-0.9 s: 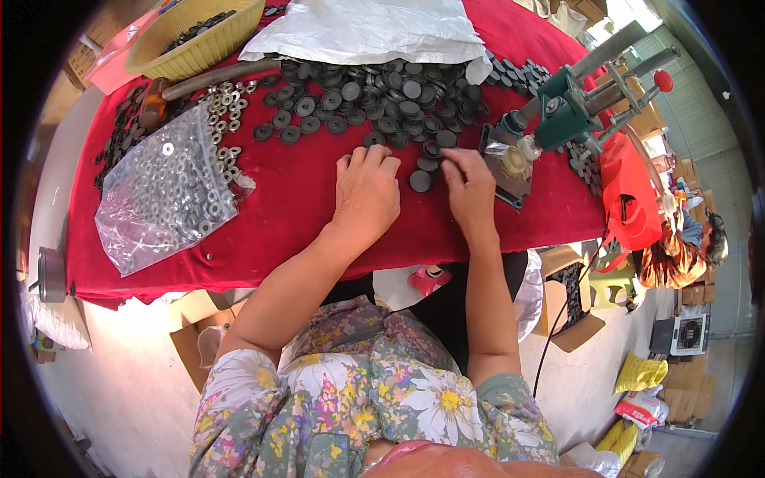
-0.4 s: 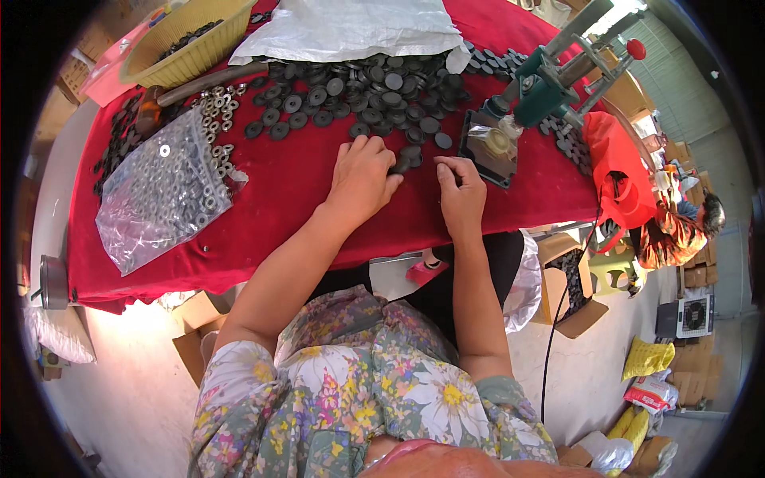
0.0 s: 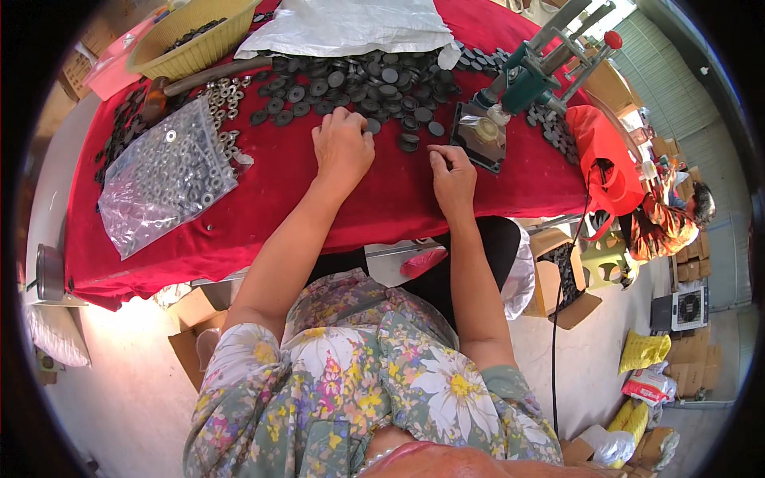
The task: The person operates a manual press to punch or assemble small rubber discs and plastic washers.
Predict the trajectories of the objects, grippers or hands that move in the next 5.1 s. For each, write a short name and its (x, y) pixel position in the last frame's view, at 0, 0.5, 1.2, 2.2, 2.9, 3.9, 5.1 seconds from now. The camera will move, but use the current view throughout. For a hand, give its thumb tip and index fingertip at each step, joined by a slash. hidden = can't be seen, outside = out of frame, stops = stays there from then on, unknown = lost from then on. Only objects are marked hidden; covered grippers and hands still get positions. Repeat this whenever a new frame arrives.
black rubber disc: hidden (407, 143) (407, 143) (400, 150) (386, 166) stops
black rubber disc: (372, 125) (373, 131) (381, 131) (351, 136) (345, 149) (359, 174) (359, 174)
black rubber disc: hidden hidden hidden (379, 137) (392, 133) (410, 154) (411, 162)
left hand: (365, 132)/(362, 128) (366, 141)/(369, 128) (373, 148)/(375, 131) (345, 148)/(344, 131) (352, 157)/(348, 150) (349, 147)/(348, 135) (355, 146)/(355, 132)
right hand: (435, 152)/(432, 146) (428, 148)/(428, 141) (424, 139)/(421, 129) (395, 171)/(400, 155) (387, 142)/(389, 130) (418, 165)/(418, 156) (398, 134)/(390, 129)

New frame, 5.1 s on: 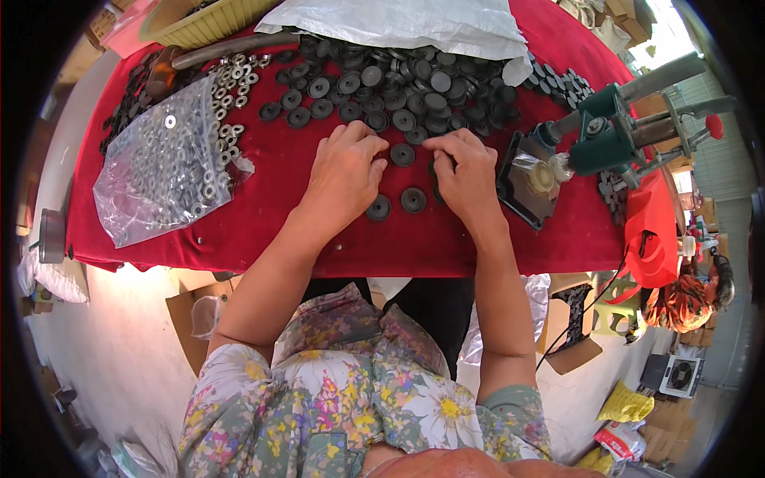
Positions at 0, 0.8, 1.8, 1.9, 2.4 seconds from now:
black rubber disc: (404, 121) (404, 127) (401, 159) (401, 165) (401, 172)
left hand: (382, 164)/(384, 146) (361, 153)/(370, 142) (339, 143)/(342, 117) (341, 143)/(344, 117) (399, 187)/(400, 155)
right hand: (437, 157)/(428, 149) (426, 141)/(415, 135) (416, 141)/(406, 135) (415, 147)/(404, 142) (479, 168)/(472, 157)

